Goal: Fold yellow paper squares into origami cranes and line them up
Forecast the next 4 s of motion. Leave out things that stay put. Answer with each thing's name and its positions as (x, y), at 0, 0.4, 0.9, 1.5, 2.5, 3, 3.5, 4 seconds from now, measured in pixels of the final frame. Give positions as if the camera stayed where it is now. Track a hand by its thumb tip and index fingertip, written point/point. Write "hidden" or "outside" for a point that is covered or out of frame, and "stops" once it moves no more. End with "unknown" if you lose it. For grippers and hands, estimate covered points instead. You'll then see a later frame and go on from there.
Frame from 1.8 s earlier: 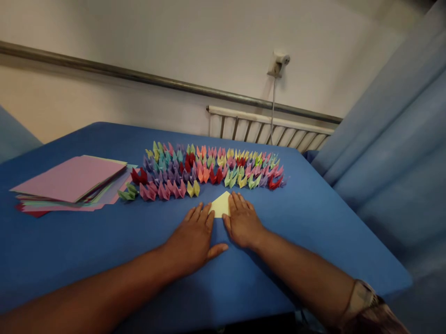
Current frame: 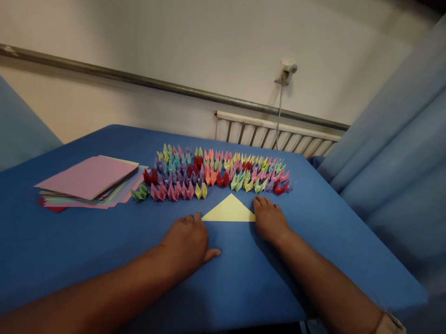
yellow paper square: (231, 211) (234, 209) (233, 211) (229, 209) (235, 204) (240, 212) (241, 207) (237, 214)
left hand: (227, 249)/(208, 229) (237, 249)/(235, 213) (230, 247)/(227, 218) (225, 222)/(223, 191) (224, 220)/(230, 213) (225, 203)/(220, 198) (234, 239)/(235, 193) (224, 215)/(233, 210)
right hand: (261, 211)/(254, 202) (243, 210)/(239, 198) (255, 212)/(248, 207) (240, 210)/(236, 201) (255, 205)/(253, 202) (251, 199)/(256, 197) (250, 199)/(254, 195) (247, 203)/(251, 199)

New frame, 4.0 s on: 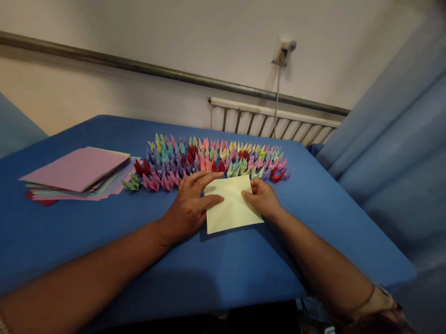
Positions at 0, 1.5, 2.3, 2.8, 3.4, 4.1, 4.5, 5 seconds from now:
yellow paper square: (231, 203) (233, 199) (235, 197) (233, 200) (235, 200) (232, 199) (231, 193) (230, 195)
left hand: (218, 204)/(226, 200) (222, 207)/(219, 210) (229, 233)/(236, 207) (230, 234)/(233, 202) (230, 232)/(240, 212) (229, 231)/(239, 213) (223, 200)/(214, 175) (220, 193)/(218, 197)
right hand: (241, 193)/(246, 188) (246, 205)/(244, 201) (220, 228)/(225, 197) (238, 221)/(238, 207) (252, 202)/(254, 205) (240, 201)/(248, 195) (243, 193)/(249, 191) (248, 189)/(244, 192)

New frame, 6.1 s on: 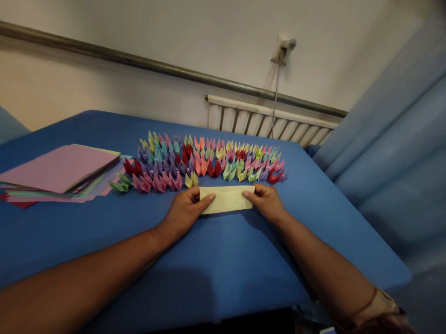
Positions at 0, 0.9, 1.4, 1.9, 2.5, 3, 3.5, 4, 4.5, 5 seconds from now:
yellow paper square: (227, 199) (226, 200) (229, 206) (231, 207) (233, 205) (233, 207) (228, 207) (232, 205) (232, 206) (229, 207)
left hand: (217, 196)/(215, 195) (217, 195)/(214, 196) (220, 200)/(217, 195) (220, 209)/(232, 200) (225, 234)/(238, 220) (214, 235)/(218, 223) (214, 230)/(218, 223) (230, 240)/(238, 219) (226, 233)/(230, 230) (226, 229)/(235, 221)
right hand: (243, 193)/(244, 198) (242, 194)/(244, 199) (242, 201)/(248, 205) (248, 201)/(247, 202) (232, 235)/(234, 213) (254, 224)/(261, 208) (220, 225)/(234, 201) (240, 225)/(253, 204) (246, 203)/(252, 192) (237, 200)/(233, 190)

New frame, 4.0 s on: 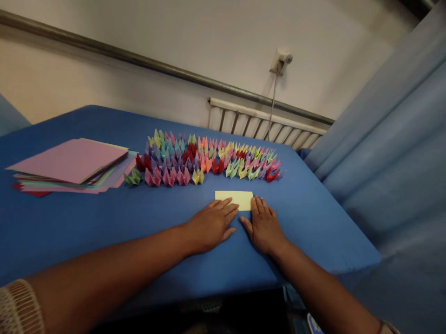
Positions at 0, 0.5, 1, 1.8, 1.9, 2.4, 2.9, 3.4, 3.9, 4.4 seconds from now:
left hand: (233, 229)/(239, 211) (231, 222)/(233, 220) (230, 219)/(237, 212) (228, 210)/(234, 208) (229, 209)/(231, 211) (220, 203)/(221, 203) (216, 217)/(229, 213) (224, 200)/(225, 203) (224, 207)/(231, 187) (232, 232)/(235, 204)
right hand: (242, 217)/(252, 200) (247, 197)/(251, 189) (238, 195)/(234, 186) (239, 210)/(236, 211) (241, 207)/(237, 209) (245, 201)/(244, 180) (247, 199)/(239, 185) (251, 207)/(241, 199) (244, 202)/(245, 191) (221, 216)/(225, 193)

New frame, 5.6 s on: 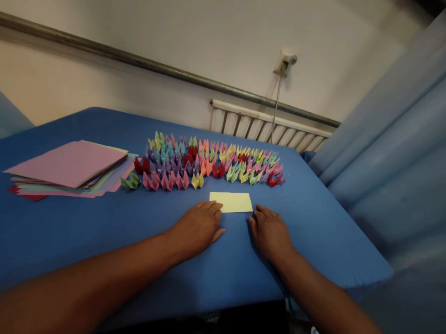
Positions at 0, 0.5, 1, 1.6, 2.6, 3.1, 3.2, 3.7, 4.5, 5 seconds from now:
yellow paper square: (231, 202) (220, 199) (227, 201) (230, 201) (234, 183) (229, 184) (229, 185) (228, 191) (230, 204) (231, 203)
left hand: (225, 232)/(224, 217) (230, 245)/(237, 214) (228, 244)/(232, 212) (226, 225)/(230, 224) (216, 193)/(207, 182) (218, 191)/(215, 190) (217, 189)/(215, 188) (219, 194)/(218, 193) (226, 206)/(224, 206) (228, 207)/(226, 194)
right hand: (252, 219)/(252, 214) (226, 198)/(225, 199) (235, 201)/(237, 203) (241, 203)/(247, 190) (242, 193)/(247, 180) (243, 191)/(242, 186) (243, 190)/(242, 194) (236, 199)/(234, 192) (229, 208)/(226, 204) (229, 211)/(230, 206)

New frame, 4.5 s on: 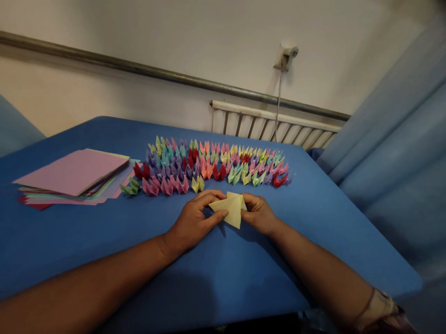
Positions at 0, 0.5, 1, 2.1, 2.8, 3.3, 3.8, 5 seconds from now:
left hand: (226, 211)/(224, 210) (228, 211)/(227, 197) (225, 210)/(220, 208) (222, 204)/(225, 197) (218, 220)/(231, 211) (219, 221)/(225, 219) (224, 213)/(220, 217) (228, 226)/(233, 223)
right hand: (230, 212)/(227, 208) (230, 216)/(231, 210) (239, 209)/(235, 201) (236, 203)/(236, 204) (237, 202)/(235, 201) (237, 212)/(233, 208) (237, 219)/(239, 222) (251, 228)/(240, 230)

